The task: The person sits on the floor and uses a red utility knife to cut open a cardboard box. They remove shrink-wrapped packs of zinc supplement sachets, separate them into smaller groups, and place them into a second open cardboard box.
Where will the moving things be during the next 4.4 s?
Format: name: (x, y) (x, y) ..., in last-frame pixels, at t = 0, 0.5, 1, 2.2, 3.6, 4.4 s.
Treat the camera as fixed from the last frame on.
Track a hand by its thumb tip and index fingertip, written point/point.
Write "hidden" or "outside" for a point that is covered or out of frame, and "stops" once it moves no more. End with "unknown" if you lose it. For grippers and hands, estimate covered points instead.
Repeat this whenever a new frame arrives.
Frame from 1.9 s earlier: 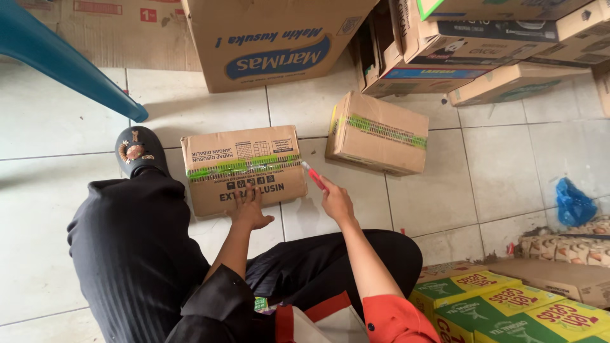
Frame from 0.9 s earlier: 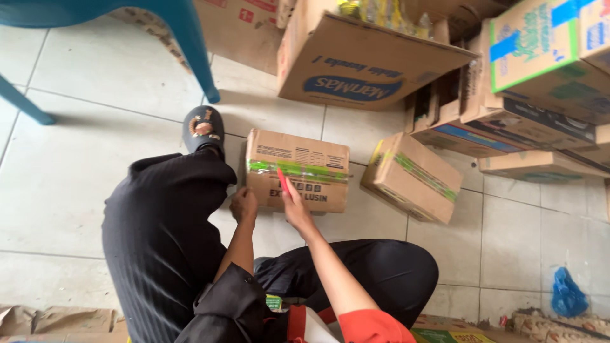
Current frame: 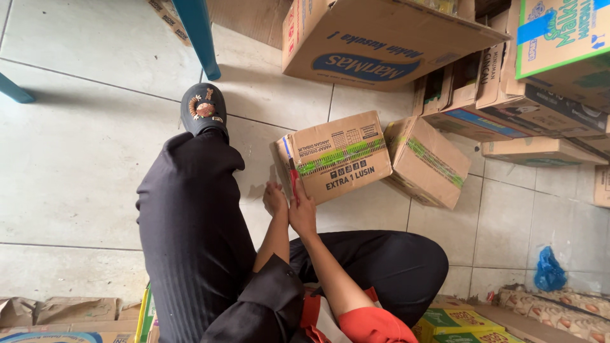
red utility knife: (295, 180) (289, 179) (294, 199) (332, 219) (351, 217) (297, 167)
green-taped cardboard box marked EXTRA 1 LUSIN: (334, 159) (334, 157) (334, 157) (332, 159) (329, 156) (317, 159)
left hand: (264, 172)/(275, 174) (288, 163)/(285, 162) (295, 187)/(292, 183) (309, 191)/(304, 184) (312, 172)/(308, 166) (288, 177)/(284, 171)
right hand: (291, 194)/(297, 172) (280, 185)/(291, 167) (289, 209)/(297, 186) (327, 229)/(335, 219) (345, 227)/(346, 222) (306, 164)/(301, 163)

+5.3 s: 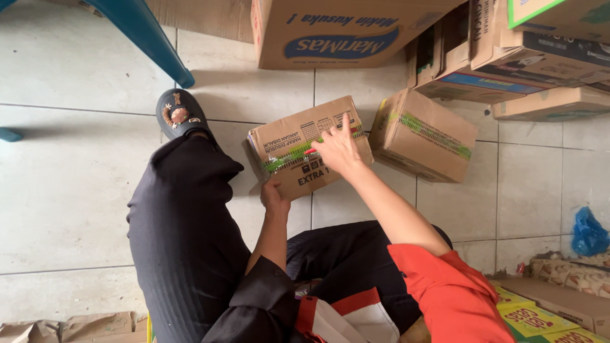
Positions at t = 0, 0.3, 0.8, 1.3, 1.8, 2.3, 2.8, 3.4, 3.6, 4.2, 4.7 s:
red utility knife: (313, 151) (292, 155) (281, 163) (282, 164) (285, 164) (287, 165) (313, 157) (401, 167) (411, 166) (419, 133) (414, 129)
left hand: (278, 176)/(276, 165) (278, 176)/(275, 166) (277, 176)/(274, 168) (278, 177)/(275, 169) (276, 176)/(274, 166) (276, 177)/(273, 168) (275, 176)/(274, 166) (295, 176)/(263, 160) (311, 201)/(295, 158) (302, 197)/(296, 156) (309, 199)/(290, 167)
right hand: (325, 145)/(316, 146) (303, 150)/(296, 150) (288, 157)/(282, 157) (293, 160)/(289, 158) (295, 163)/(289, 158) (299, 162)/(294, 157) (327, 156)/(317, 149) (400, 157)/(391, 160) (409, 154)/(404, 155) (375, 143)/(389, 133) (318, 177)/(299, 151)

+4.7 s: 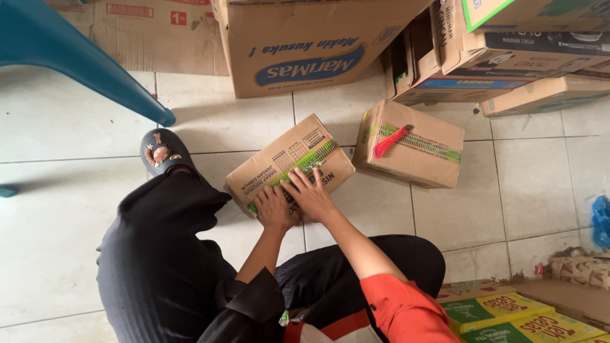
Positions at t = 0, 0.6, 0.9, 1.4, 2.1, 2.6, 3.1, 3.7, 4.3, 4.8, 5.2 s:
green-taped cardboard box marked EXTRA 1 LUSIN: (290, 168) (287, 172) (286, 175) (285, 205) (278, 206) (272, 206) (273, 204) (275, 208) (282, 205) (287, 196) (292, 197)
left hand: (299, 220)/(276, 191) (299, 212)/(286, 198) (297, 218)/(297, 217) (270, 246)/(267, 235) (297, 200)/(310, 170) (304, 187)/(318, 163) (294, 167)/(312, 157) (271, 217)/(288, 210) (279, 225)/(274, 220) (261, 204)/(262, 196) (269, 206)/(266, 193)
right hand: (304, 198)/(281, 175) (294, 198)/(288, 193) (305, 215)/(307, 211) (267, 258)/(280, 254) (299, 240)/(330, 207) (297, 245)/(322, 214) (298, 242)/(326, 209) (308, 225)/(323, 199) (305, 216)/(300, 207) (350, 198)/(350, 196) (329, 199)/(324, 189)

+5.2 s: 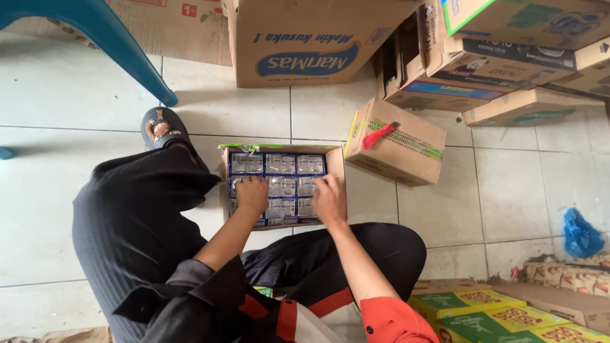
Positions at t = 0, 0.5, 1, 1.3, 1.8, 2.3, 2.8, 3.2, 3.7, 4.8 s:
green-taped cardboard box marked EXTRA 1 LUSIN: (283, 186) (285, 194) (285, 194) (285, 194) (282, 188) (270, 162) (261, 151) (261, 149) (260, 162) (259, 167)
shrink-wrapped pack of blue and silver Zinc sachets: (280, 188) (278, 187) (277, 186) (276, 187) (274, 186) (259, 165) (244, 154) (248, 149) stops
left hand: (260, 194)/(258, 181) (268, 219)/(280, 189) (268, 218)/(278, 188) (268, 218)/(277, 188) (280, 224)/(282, 223) (274, 193)/(277, 193) (279, 192)/(268, 178) (267, 178)/(259, 161) (274, 174)/(247, 153) (295, 180)/(283, 184)
right hand: (319, 190)/(315, 180) (300, 187)/(322, 173) (307, 182)/(320, 179) (302, 178)/(325, 169) (302, 177)/(316, 166) (277, 160)/(294, 151) (264, 157)/(277, 146) (268, 146)/(287, 126) (277, 149)/(296, 142) (282, 145)/(297, 126)

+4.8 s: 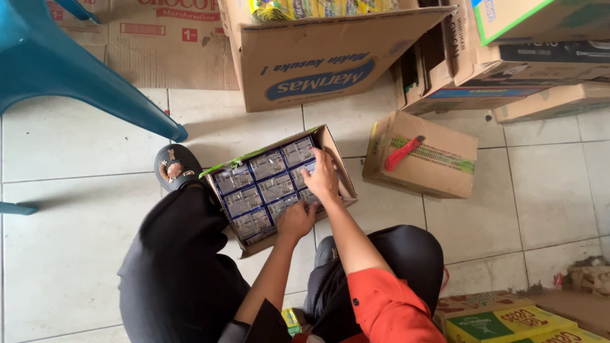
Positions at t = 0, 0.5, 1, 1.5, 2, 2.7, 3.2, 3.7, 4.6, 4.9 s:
green-taped cardboard box marked EXTRA 1 LUSIN: (279, 191) (276, 182) (275, 189) (279, 200) (278, 203) (294, 224) (292, 231) (294, 251) (293, 239) (291, 239)
left hand: (318, 203)/(306, 205) (248, 216)/(232, 187) (254, 214)/(198, 199) (236, 231)/(214, 199) (232, 228)/(217, 199) (247, 238)/(241, 228) (249, 261)/(229, 231) (261, 252)/(232, 235) (265, 209)/(240, 167) (265, 213)/(246, 180)
right hand: (301, 166)/(315, 144) (317, 200)/(328, 163) (330, 195)/(358, 150) (333, 198)/(332, 181) (328, 203)/(330, 196) (347, 232)/(346, 225) (359, 235)/(352, 234) (358, 294)/(353, 244) (326, 318)/(313, 270) (324, 316)/(308, 275)

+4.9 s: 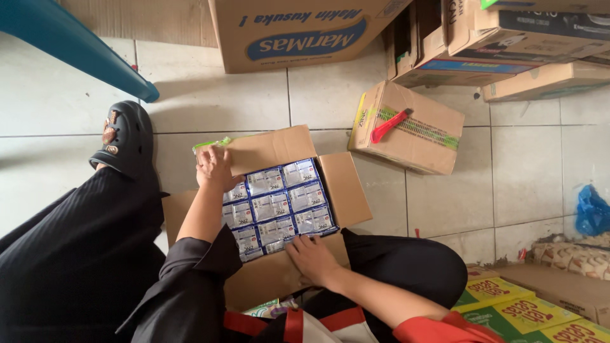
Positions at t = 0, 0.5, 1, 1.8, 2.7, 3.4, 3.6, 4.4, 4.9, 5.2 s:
green-taped cardboard box marked EXTRA 1 LUSIN: (272, 210) (271, 210) (283, 225) (268, 205) (270, 202) (235, 152) (233, 152) (236, 152) (240, 152) (238, 148)
shrink-wrapped pack of blue and silver Zinc sachets: (272, 208) (272, 208) (283, 210) (251, 166) (232, 140) hidden hidden hidden hidden hidden
left hand: (245, 182)/(226, 148) (247, 175)/(234, 176) (262, 185)/(252, 190) (257, 165)/(251, 181) (235, 161)/(225, 139) (215, 151)/(163, 141) (217, 152)/(155, 152) (216, 146)/(150, 148) (201, 140)/(170, 155) (192, 129)/(156, 145)
right hand: (302, 285)/(288, 246) (295, 253)/(287, 249) (308, 266)/(299, 250) (284, 199)/(270, 183) (276, 235)/(254, 233) (232, 149)/(261, 96) (244, 140)/(283, 96) (258, 142)/(292, 95) (273, 132)/(302, 119) (287, 122)/(314, 116)

